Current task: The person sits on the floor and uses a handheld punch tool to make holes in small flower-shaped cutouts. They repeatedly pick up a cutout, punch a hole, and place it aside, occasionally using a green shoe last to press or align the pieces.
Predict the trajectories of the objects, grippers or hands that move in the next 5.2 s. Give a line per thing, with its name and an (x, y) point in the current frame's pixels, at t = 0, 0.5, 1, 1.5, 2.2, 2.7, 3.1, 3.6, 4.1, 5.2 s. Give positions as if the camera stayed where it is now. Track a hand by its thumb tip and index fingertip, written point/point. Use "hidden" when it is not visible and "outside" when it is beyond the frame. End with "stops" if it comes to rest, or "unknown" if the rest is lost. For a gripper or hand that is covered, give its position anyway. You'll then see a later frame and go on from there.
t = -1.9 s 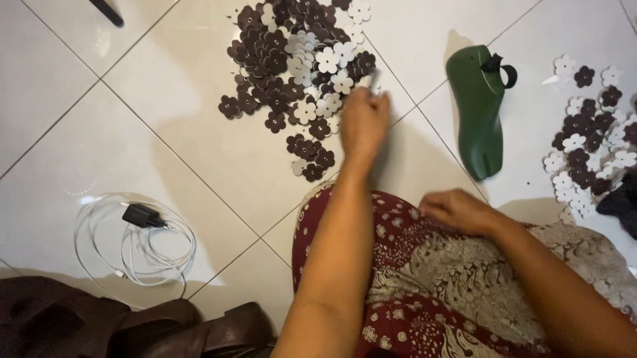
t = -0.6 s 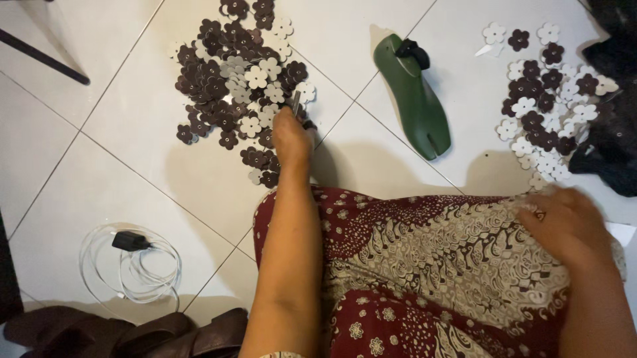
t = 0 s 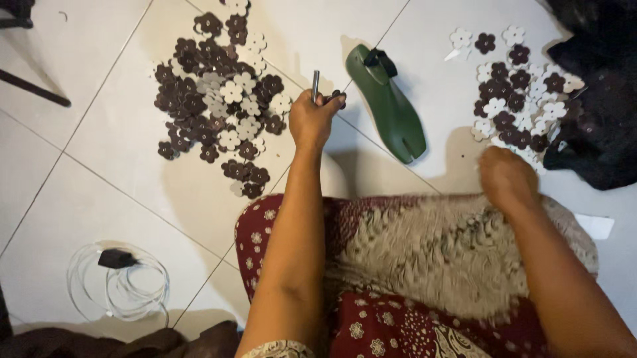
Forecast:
green shoe last: (387, 103) (377, 82) (375, 82) (376, 82) (376, 82) (374, 86) (385, 64) (354, 82) (396, 72) (402, 92)
metal punch tool: (316, 87) (317, 83) (289, 80) (306, 81) (305, 80) (330, 81) (330, 83) (302, 81) (273, 79) (213, 78)
white flower cutout: (336, 97) (328, 80) (328, 86) (328, 86) (328, 86) (328, 86) (328, 86) (328, 86) (328, 86) hidden
left hand: (344, 101)/(321, 113) (323, 88)/(323, 78) (304, 73)/(304, 63) (321, 78)/(317, 70) (322, 77)/(316, 72) (331, 87)/(328, 76) (330, 89)/(329, 76) (330, 94)/(331, 81) (288, 73)/(283, 69) (219, 68)/(216, 58)
right hand: (478, 158)/(487, 161) (363, 119)/(401, 74) (367, 119)/(399, 79) (368, 119)/(401, 80) (368, 118)/(402, 79) (374, 121)/(402, 79) (372, 116)/(412, 71) (363, 127)/(392, 74) (390, 109)/(432, 71) (455, 71)/(490, 40)

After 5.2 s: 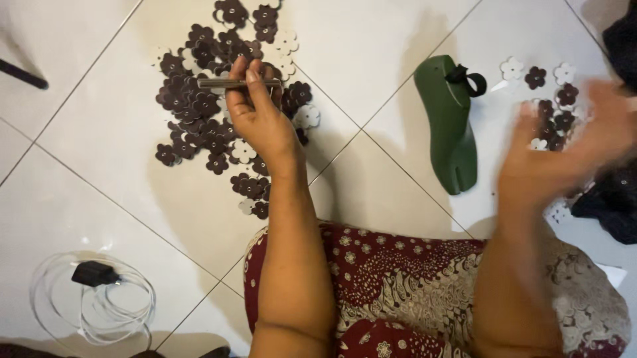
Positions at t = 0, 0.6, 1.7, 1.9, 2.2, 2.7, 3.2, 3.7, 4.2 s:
green shoe last: (448, 124) (448, 124) (448, 124) (448, 124) (448, 124) (448, 124) (476, 94) (405, 112) (442, 99)
metal punch tool: (237, 84) (243, 80) (342, 91) (344, 91) (356, 92) (372, 99) (374, 97) (339, 88) (301, 77)
white flower cutout: (308, 116) (307, 122) (369, 104) (370, 104) (372, 107) hidden hidden hidden (479, 98)
left hand: (248, 74)/(242, 59) (253, 71)/(249, 56) (359, 91)/(354, 80) (361, 92)/(355, 81) (366, 97)/(363, 88) (374, 102)/(371, 91) (373, 104)/(372, 91) (369, 110)/(373, 95) (318, 71)/(319, 67)
right hand: (526, 116)/(584, 93) (312, 128)/(313, 114) (369, 115)/(380, 94) (369, 116)/(381, 95) (372, 117)/(382, 94) (418, 136)/(465, 117) (442, 143)/(507, 110) (409, 151)/(459, 104) (422, 123)/(476, 94)

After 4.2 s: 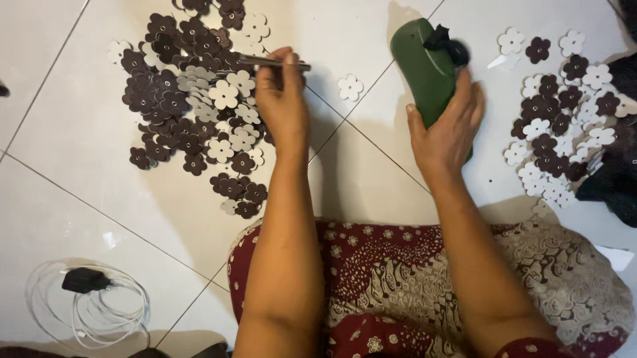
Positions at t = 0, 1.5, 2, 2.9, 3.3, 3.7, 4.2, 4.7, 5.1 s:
green shoe last: (430, 78) (432, 96) (432, 96) (432, 96) (432, 96) (432, 96) (419, 83) (456, 78) (403, 95)
metal punch tool: (274, 63) (223, 64) (322, 70) (325, 74) (324, 73) (342, 80) (350, 82) (353, 80) (322, 73)
white flower cutout: hidden (286, 107) (345, 93) (348, 91) (348, 92) (351, 98) (348, 100) (342, 102) (342, 102)
left hand: (290, 55)/(292, 49) (238, 57)/(227, 40) (341, 75)/(332, 56) (340, 82)/(334, 64) (341, 82)/(334, 63) (348, 89)/(349, 74) stops
right hand: (410, 106)/(466, 72) (292, 110)/(296, 96) (342, 105)/(355, 76) (341, 106)/(352, 78) (340, 106)/(351, 79) (339, 100)/(353, 77) (401, 119)/(462, 83) (426, 134)/(500, 85) (400, 137)/(459, 92)

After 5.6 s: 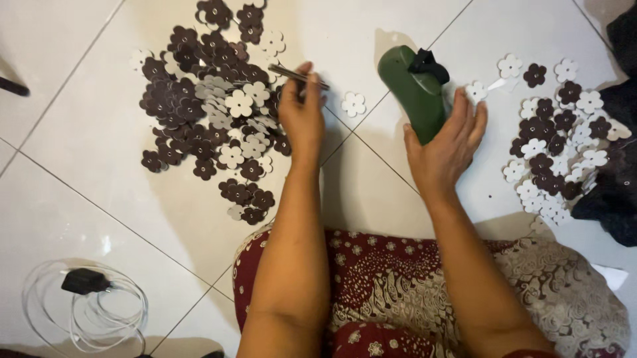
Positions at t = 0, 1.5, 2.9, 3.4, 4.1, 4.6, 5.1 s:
green shoe last: (416, 94) (427, 112) stops
metal punch tool: (298, 77) (292, 76) (376, 53) (369, 56) (334, 86) (334, 86) (358, 101)
white flower cutout: (353, 103) (557, 95) hidden hidden hidden hidden hidden
white flower cutout: hidden hidden hidden (299, 101) (357, 101) (358, 104) (366, 117)
left hand: (315, 76)/(312, 65) (308, 75)/(304, 63) (376, 82)/(369, 57) (380, 76)/(371, 51) (349, 93)/(347, 83) (349, 94)/(345, 85) (358, 105)/(360, 93)
right hand: (408, 131)/(459, 98) (525, 109)/(543, 101) (361, 107)/(353, 94) (302, 94)/(312, 77) (348, 115)/(362, 90) (348, 115)/(361, 88) (366, 121)/(381, 102)

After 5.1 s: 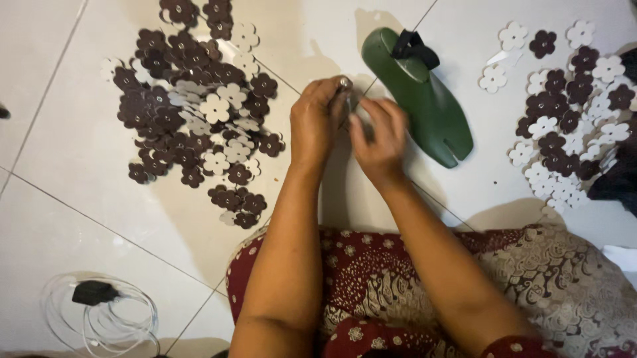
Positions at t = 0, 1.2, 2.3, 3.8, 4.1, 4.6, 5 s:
green shoe last: (418, 96) (387, 88) (427, 81) stops
metal punch tool: (343, 88) hidden (276, 55) (345, 65) (360, 70) (327, 102) (318, 118)
white flower cutout: (352, 101) (352, 101) (415, 101) hidden hidden hidden hidden
left hand: (344, 93)/(344, 79) (346, 94)/(345, 81) (299, 57)/(296, 41) (334, 92)/(337, 75) (354, 88)/(345, 55) (326, 112)/(325, 93) (321, 121)/(319, 103)
right hand: (353, 109)/(366, 89) (391, 133)/(438, 77) (413, 108)/(435, 87) (409, 224)/(405, 200) (403, 216)/(409, 202) (315, 236)/(314, 219) (525, 292)/(527, 276)

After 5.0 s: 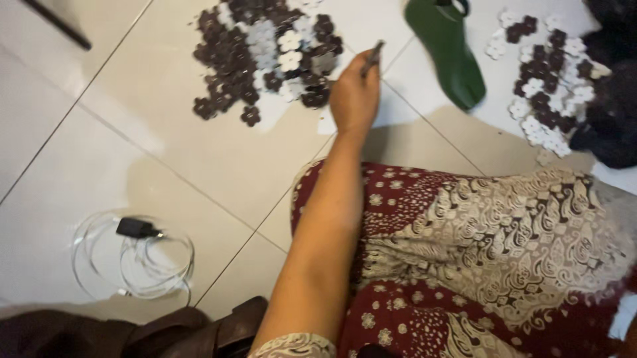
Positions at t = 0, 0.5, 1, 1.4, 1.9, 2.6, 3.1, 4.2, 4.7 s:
metal punch tool: (372, 58) (284, 92) (249, 206) (251, 204) (257, 198) (260, 194) (259, 193) (257, 208) (253, 213)
left hand: (377, 57)/(373, 47) (287, 75)/(292, 66) (252, 201)/(246, 207) (253, 203)/(248, 207) (258, 199)/(251, 202) (262, 195)/(256, 199) (261, 194)/(256, 200) (258, 209)/(253, 211) (253, 209)/(249, 213)
right hand: (535, 214)/(534, 204) (610, 212)/(610, 205) (584, 223)/(564, 217) (514, 189)/(510, 194) (515, 165)/(514, 161) (534, 176)/(532, 163) (534, 189)/(531, 170) (367, 113)/(340, 96) (380, 139)/(352, 117)

